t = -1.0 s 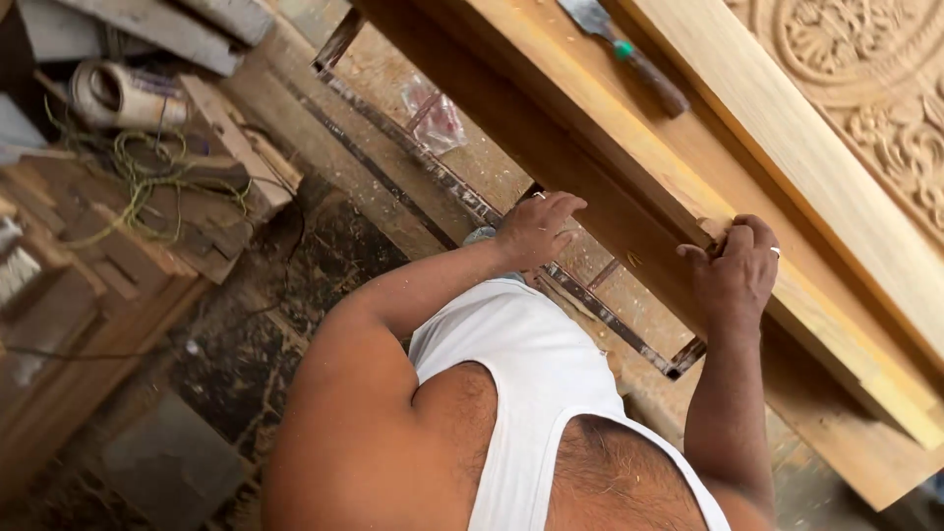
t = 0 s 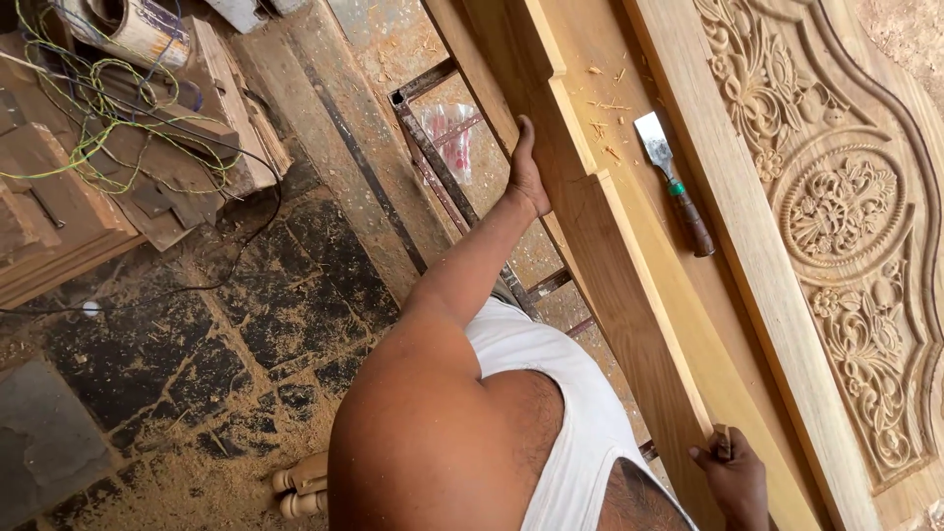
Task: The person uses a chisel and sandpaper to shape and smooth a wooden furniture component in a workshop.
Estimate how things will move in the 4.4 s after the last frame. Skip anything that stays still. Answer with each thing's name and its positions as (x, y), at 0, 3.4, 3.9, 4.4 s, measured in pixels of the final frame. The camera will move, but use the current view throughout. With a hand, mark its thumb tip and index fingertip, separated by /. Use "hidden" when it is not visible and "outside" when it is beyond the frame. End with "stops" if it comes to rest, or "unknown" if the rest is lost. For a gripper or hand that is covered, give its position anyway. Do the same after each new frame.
long notched wooden plank: (608, 251) (285, 253) (237, 221) (165, 214)
left hand: (534, 122)/(560, 125) (176, 297)/(199, 276) (128, 279)/(152, 267) (83, 251)/(75, 288)

